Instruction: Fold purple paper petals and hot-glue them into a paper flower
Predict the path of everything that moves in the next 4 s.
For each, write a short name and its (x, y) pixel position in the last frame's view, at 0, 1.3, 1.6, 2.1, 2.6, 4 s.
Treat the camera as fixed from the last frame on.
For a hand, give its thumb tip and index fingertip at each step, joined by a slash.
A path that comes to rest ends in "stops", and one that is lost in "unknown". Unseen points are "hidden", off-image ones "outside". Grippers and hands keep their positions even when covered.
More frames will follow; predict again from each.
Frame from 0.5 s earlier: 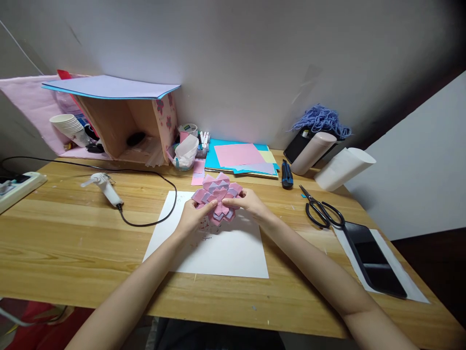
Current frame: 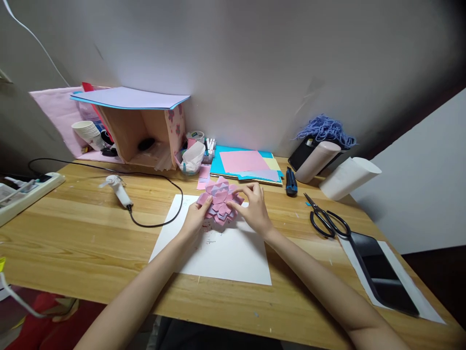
layered pink and purple paper flower: (219, 198) (87, 226) (87, 227) (87, 229) (88, 229) (81, 230)
white hot glue gun: (119, 190) (98, 198) (109, 192) (88, 224) stops
small pink paper flower: (222, 207) (213, 212) stops
left hand: (213, 198)/(218, 203) (61, 235)/(77, 232) (64, 235)/(81, 233) (65, 234)/(83, 231) (68, 233)/(85, 232) (63, 236)/(78, 234)
right hand: (230, 201)/(234, 193) (117, 203)/(121, 203) (128, 201)/(133, 202) (120, 229)/(129, 235) (121, 230)/(129, 235) (119, 231)/(123, 234)

